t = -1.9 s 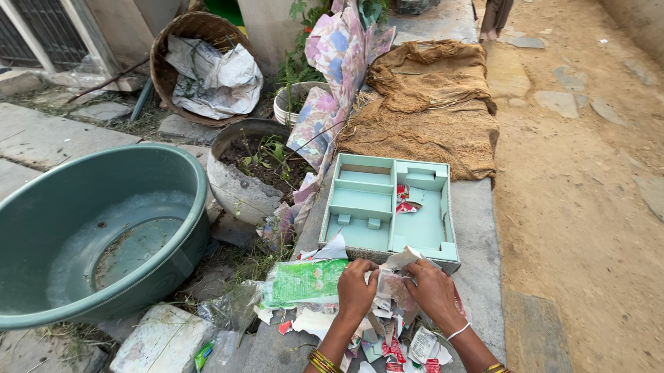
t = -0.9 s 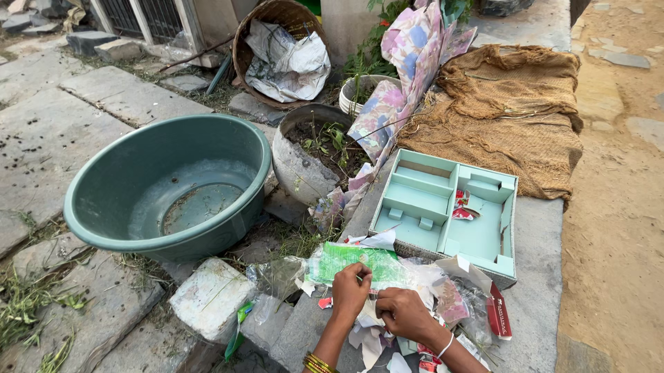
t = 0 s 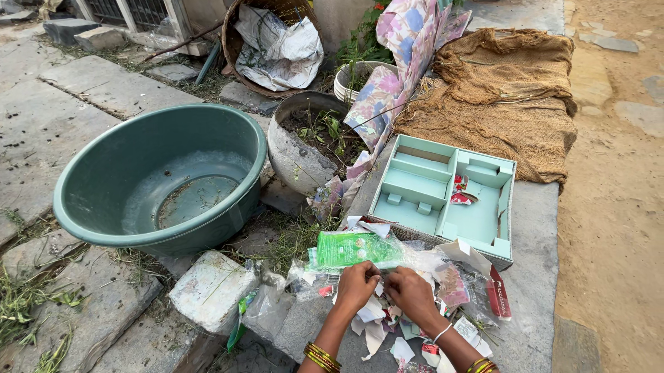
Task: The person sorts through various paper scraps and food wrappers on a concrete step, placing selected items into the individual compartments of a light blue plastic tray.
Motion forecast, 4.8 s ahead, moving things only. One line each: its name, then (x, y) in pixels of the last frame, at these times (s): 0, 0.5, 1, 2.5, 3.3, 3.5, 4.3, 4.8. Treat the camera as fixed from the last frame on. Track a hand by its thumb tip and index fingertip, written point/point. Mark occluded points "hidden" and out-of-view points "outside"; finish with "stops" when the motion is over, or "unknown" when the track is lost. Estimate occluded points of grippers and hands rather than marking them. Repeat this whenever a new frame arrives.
small red and white paper scrap: hidden (403, 264) (445, 216) (458, 200) (458, 200) (458, 200) (458, 200) hidden
tiny pale paper scrap: hidden hidden hidden (419, 257) (423, 261) (423, 261) (472, 209) (462, 199)
clear plastic film: hidden hidden hidden hidden (409, 243) (410, 243) (410, 221) (405, 220)
left hand: (377, 277)/(377, 273) (397, 265)/(396, 259) (414, 245)/(412, 240) (413, 251)/(410, 248) (421, 262)/(421, 260) (421, 264)/(418, 259) (428, 254)/(426, 241) (429, 251)/(427, 235)
right hand: (387, 290)/(389, 286) (410, 266)/(408, 259) (453, 214)/(450, 212) (421, 280)/(419, 273) (425, 273)/(426, 269) (426, 270)/(426, 265) (475, 218)/(473, 216) (466, 203)/(466, 202)

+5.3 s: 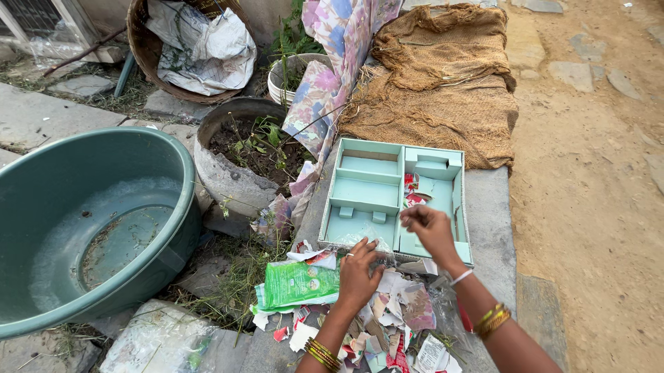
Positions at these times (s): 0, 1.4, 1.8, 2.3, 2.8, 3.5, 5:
white and tan paper scrap: hidden hidden hidden (382, 296) (385, 301) (396, 284) (402, 238)
clear plastic film: (363, 240) hidden hidden hidden hidden (367, 244) (368, 222)
left hand: (383, 269)/(383, 259) (377, 312)/(374, 309) (377, 310)/(376, 305) (379, 308)/(379, 300) (380, 307)/(379, 298) (390, 291)/(388, 287) (401, 234)/(400, 227)
right hand: (405, 220)/(401, 214) (386, 325)/(380, 305) (390, 325)/(382, 303) (392, 308)/(394, 302) (391, 299)/(396, 292) (402, 279)/(399, 276) (414, 198)/(415, 196)

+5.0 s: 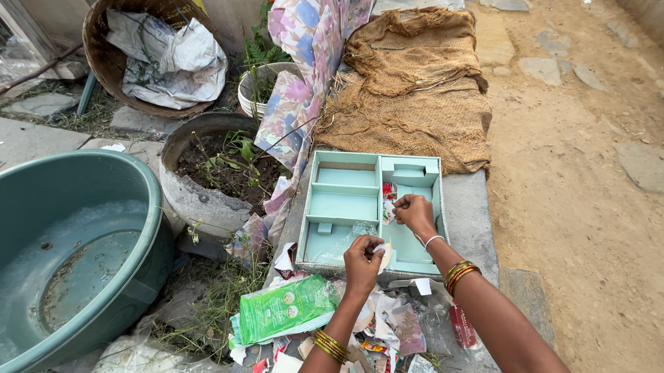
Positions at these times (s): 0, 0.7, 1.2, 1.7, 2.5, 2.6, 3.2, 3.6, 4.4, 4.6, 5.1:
white and tan paper scrap: (384, 255) (378, 259) (383, 282) (388, 295) (384, 288) (383, 287) (382, 276) (385, 267) (383, 265) stops
clear plastic film: (348, 240) (341, 248) (346, 252) (352, 255) (345, 254) (346, 254) (346, 253) (344, 251) (340, 246) stops
left hand: (383, 250)/(381, 244) (379, 251)/(376, 244) (385, 277)/(383, 269) (393, 301)/(392, 290) (390, 282)/(385, 275) (389, 280)/(384, 273) (387, 268)/(382, 261) (390, 262)/(386, 255) (389, 261)/(385, 254) (390, 261)/(386, 254) (389, 258)/(380, 253)
right hand: (394, 209)/(395, 207) (388, 231)/(384, 226) (391, 287)/(384, 263) (398, 306)/(400, 306) (395, 292)/(398, 293) (393, 289)/(396, 292) (420, 256)/(420, 258) (414, 241)/(417, 241) (394, 213)/(395, 206) (393, 213)/(393, 207) (387, 253)/(382, 248)

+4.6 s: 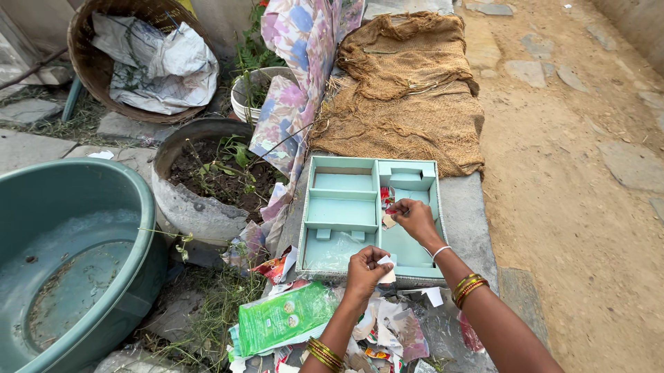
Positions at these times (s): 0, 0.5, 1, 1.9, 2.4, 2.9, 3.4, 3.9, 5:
white and tan paper scrap: (386, 269) (385, 266) (386, 276) (385, 270) (384, 272) (388, 256) (390, 197) (386, 201) hidden
clear plastic film: (340, 252) (337, 254) (336, 252) (336, 252) (339, 252) (335, 249) (339, 250) (333, 257) (353, 309)
left hand: (392, 266)/(388, 258) (391, 263)/(382, 258) (390, 266)/(383, 257) (387, 258)/(380, 255) (387, 260)/(381, 255) (386, 254)/(387, 255) (386, 256)/(383, 251) (386, 258)/(383, 253) (362, 312)/(360, 302)
right hand: (392, 217)/(392, 211) (389, 258)/(384, 253) (392, 233)/(391, 229) (390, 242)/(386, 241) (389, 267)/(385, 257) (394, 258)/(390, 251) (394, 200)/(398, 198) (392, 199)/(389, 199) (401, 339)/(395, 329)

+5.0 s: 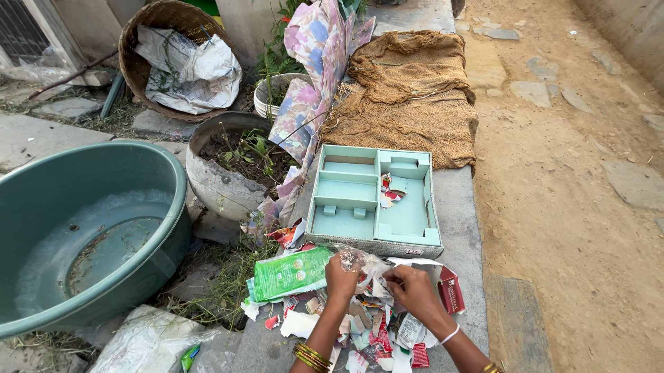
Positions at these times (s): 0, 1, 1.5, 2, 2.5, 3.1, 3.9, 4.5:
white paper scrap: hidden (370, 277) (389, 265) (385, 237) (375, 223) (379, 230) (377, 227) (373, 218)
clear plastic film: (351, 260) (359, 271) (373, 259) (354, 231) (337, 214) stops
left hand: (358, 263)/(357, 255) (369, 284)/(362, 280) (382, 272)/(371, 267) (383, 236)/(383, 239) (369, 218)/(367, 222) (376, 225)/(372, 226) (373, 220)/(369, 222) (367, 209)/(368, 212)
right hand: (389, 283)/(385, 276) (380, 284)/(378, 280) (395, 267)/(394, 265) (395, 230)/(396, 230) (388, 193)/(388, 194) (395, 173)/(393, 176) (390, 175)/(390, 175) (380, 213)/(377, 209)

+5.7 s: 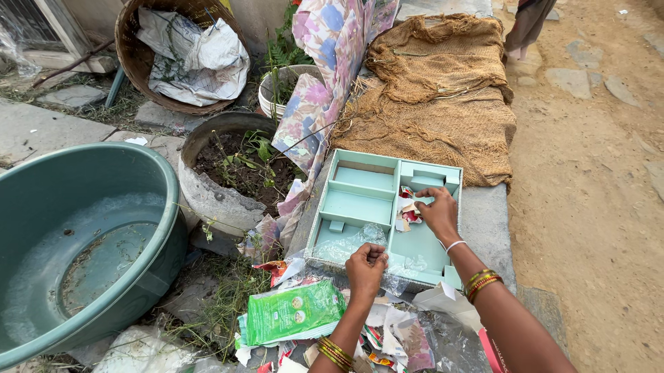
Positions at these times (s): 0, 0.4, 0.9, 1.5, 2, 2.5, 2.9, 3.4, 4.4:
green plastic wrapper: (294, 312) (294, 312) (294, 312) (292, 325) (284, 319) stops
white paper scrap: (422, 202) (410, 213) stops
clear plastic film: (353, 246) (355, 245) (357, 281) (351, 258) stops
white paper scrap with red print: hidden hidden hidden hidden hidden (340, 312) (365, 309) (384, 321) (376, 333)
left hand: (385, 256)/(384, 252) (362, 256)/(362, 252) (347, 288)/(346, 287) (338, 320)/(334, 314) (334, 326)/(331, 319) (342, 320)/(340, 314) (345, 320)/(343, 313) (354, 311)/(356, 307) (374, 327)/(371, 314)
right hand: (417, 205)/(420, 197) (389, 258)/(388, 253) (373, 311)/(374, 301) (370, 327)/(364, 315) (349, 335)/(348, 302) (349, 313)/(348, 307) (370, 307)/(370, 302) (393, 305)/(391, 301) (385, 336)/(379, 319)

